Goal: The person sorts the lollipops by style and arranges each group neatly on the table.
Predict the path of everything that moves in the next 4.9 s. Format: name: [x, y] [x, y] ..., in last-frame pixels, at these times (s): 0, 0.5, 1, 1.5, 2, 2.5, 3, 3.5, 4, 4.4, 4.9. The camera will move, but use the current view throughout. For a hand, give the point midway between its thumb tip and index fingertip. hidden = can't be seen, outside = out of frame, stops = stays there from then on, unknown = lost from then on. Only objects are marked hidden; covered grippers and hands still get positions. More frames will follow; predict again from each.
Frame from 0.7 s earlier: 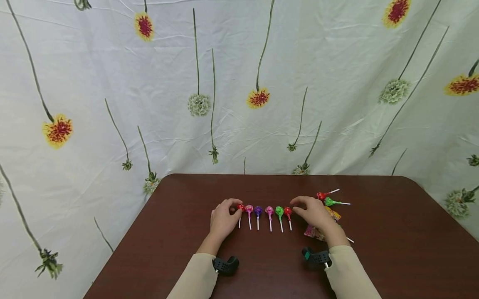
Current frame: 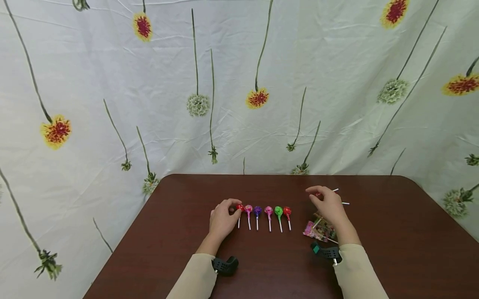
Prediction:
green round lollipop: [330, 201] [330, 201] [330, 201] [330, 202] [330, 202] [330, 200] [330, 196] [322, 195] [315, 198] [304, 200] [296, 207]
right hand: [299, 193] [310, 193] [321, 196] [327, 202] [326, 202] [326, 200] [325, 195] [319, 191] [308, 192] [296, 196] [288, 205]

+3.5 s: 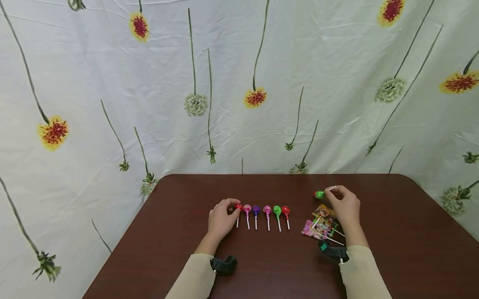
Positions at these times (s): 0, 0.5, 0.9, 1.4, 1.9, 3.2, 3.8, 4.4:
green round lollipop: [320, 194] [313, 197] [302, 199] [294, 206] [294, 210] stops
right hand: [317, 190] [306, 191] [294, 195] [287, 204] [286, 210] [286, 202] [300, 192] [306, 194]

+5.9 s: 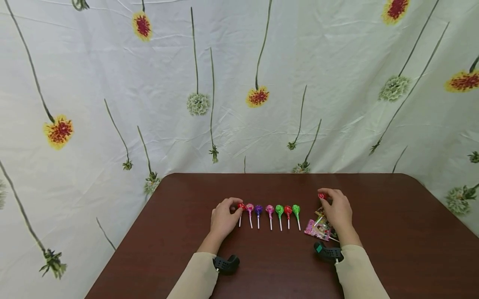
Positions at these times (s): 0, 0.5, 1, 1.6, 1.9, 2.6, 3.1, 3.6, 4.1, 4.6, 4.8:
red round lollipop: [323, 196] [322, 193] [320, 190] [314, 191] [313, 193] [308, 198] [305, 205] [305, 210] stops
right hand: [310, 194] [309, 191] [309, 187] [304, 187] [302, 188] [298, 193] [293, 201] [293, 206] stops

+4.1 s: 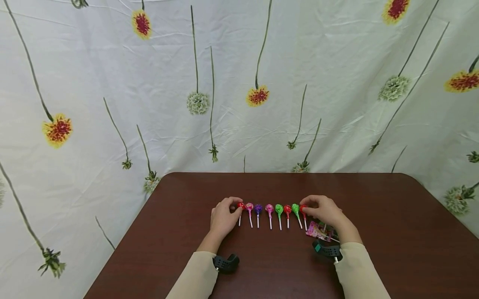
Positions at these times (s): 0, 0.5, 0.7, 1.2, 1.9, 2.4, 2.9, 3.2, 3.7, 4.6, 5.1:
left hand: [233, 204] [233, 204] [233, 204] [233, 203] [232, 202] [229, 199] [239, 197] [263, 203] [299, 224] [313, 230] [311, 231]
right hand: [291, 207] [291, 205] [291, 204] [296, 197] [297, 190] [311, 192] [324, 202] [323, 205] [320, 209] stops

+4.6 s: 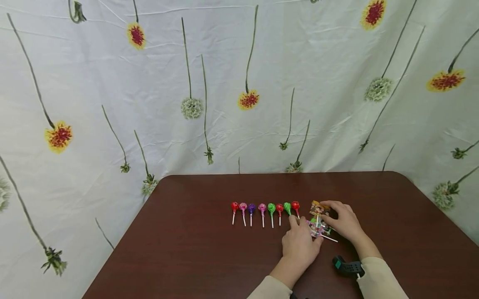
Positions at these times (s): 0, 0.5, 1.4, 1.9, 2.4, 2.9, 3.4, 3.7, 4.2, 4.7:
flat lollipop in pink wrapper: [315, 232] [316, 233] [312, 238] [314, 242] [311, 241] [298, 242] [264, 241] [248, 246] [235, 248] [229, 242]
left hand: [303, 228] [302, 228] [302, 241] [303, 243] [303, 241] [290, 243] [257, 243] [241, 247] [227, 248] [221, 243]

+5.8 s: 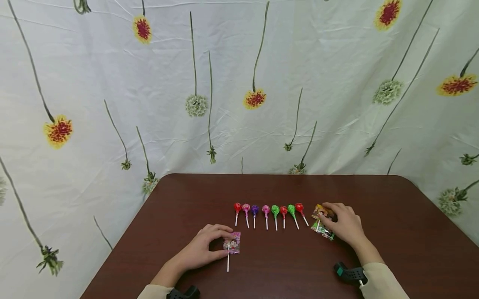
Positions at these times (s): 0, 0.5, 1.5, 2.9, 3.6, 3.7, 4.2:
flat lollipop in orange wrapper: [323, 213] [321, 213] [316, 207] [266, 233] [257, 244] stops
right hand: [311, 210] [308, 212] [302, 204] [251, 232] [242, 243] stops

